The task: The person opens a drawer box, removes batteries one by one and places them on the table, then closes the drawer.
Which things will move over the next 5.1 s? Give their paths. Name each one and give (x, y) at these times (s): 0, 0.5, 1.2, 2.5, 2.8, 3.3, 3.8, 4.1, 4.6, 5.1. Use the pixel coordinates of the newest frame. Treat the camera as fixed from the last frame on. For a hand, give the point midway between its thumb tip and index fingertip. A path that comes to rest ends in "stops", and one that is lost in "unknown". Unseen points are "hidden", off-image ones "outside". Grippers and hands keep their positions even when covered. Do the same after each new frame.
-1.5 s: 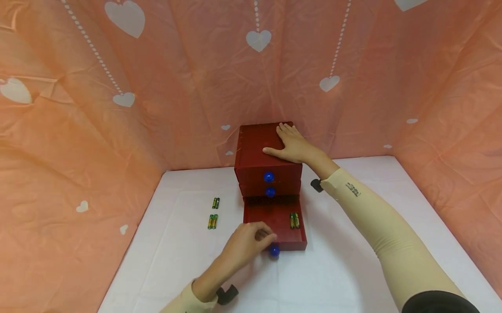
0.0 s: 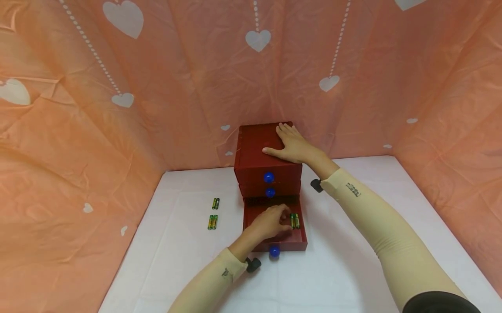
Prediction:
green and gold battery: (293, 222) (293, 221) (293, 222) (283, 224) (278, 224) (269, 223) (253, 225) (244, 227) (227, 230) (216, 233)
left hand: (288, 221) (290, 220) (290, 222) (281, 225) (276, 224) (266, 225) (250, 227) (242, 229) (224, 232) (213, 235)

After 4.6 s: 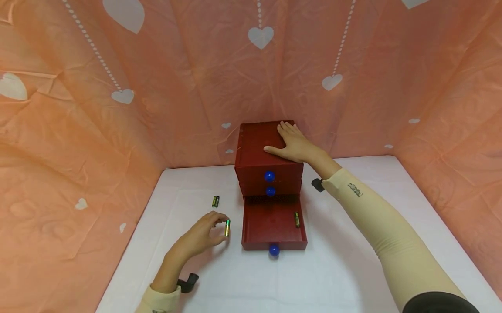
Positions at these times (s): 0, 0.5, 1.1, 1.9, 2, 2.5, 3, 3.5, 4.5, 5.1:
green and gold battery: (227, 229) (216, 232) (207, 237) stops
left hand: (224, 230) (213, 233) (205, 240) (204, 241) (204, 240) (204, 237) (217, 228) (233, 220) (270, 216) (284, 218)

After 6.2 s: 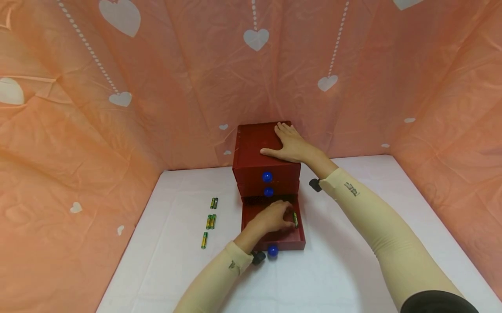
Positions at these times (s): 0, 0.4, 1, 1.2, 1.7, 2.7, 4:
green and gold battery: (295, 219) (294, 220) (295, 220) (295, 221) (295, 221) (283, 222) (251, 224)
left hand: (291, 218) (292, 221) (292, 222) (292, 222) (292, 222) (280, 225) (248, 225)

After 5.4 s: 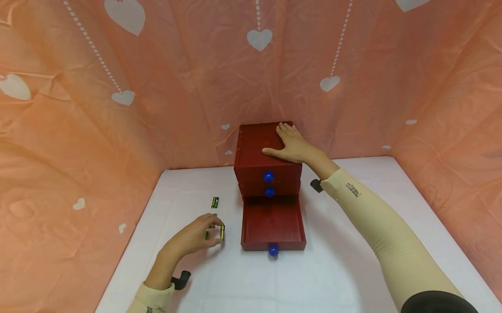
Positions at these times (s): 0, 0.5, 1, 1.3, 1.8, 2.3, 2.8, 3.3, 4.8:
green and gold battery: (222, 232) (215, 236) (213, 237) (212, 238) (211, 239) (209, 240) (209, 240) (209, 240) hidden
left hand: (218, 235) (212, 240) (209, 241) (207, 241) (208, 242) (207, 243) (206, 243) (206, 243) (228, 240)

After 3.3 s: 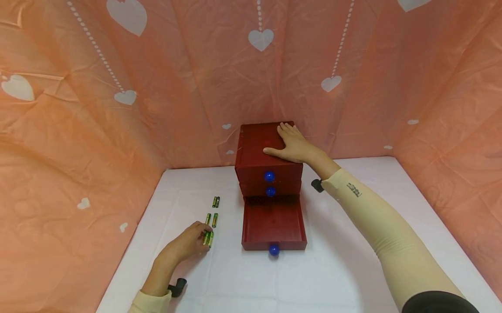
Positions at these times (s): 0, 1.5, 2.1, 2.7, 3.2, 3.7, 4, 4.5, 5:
left hand: (208, 242) (229, 239) (236, 251) (254, 264) (267, 266) (271, 263) (271, 261) (271, 258) (271, 254)

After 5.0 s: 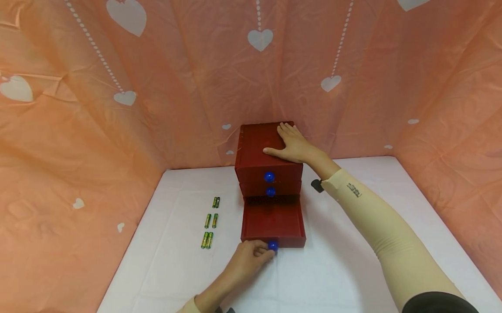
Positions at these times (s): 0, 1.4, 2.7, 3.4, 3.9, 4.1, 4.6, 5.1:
red wooden drawer with blue knob: (273, 223) (273, 214) (272, 207) (272, 204) (272, 202) stops
left hand: (271, 254) (270, 237) (269, 223) (269, 215) (270, 212) stops

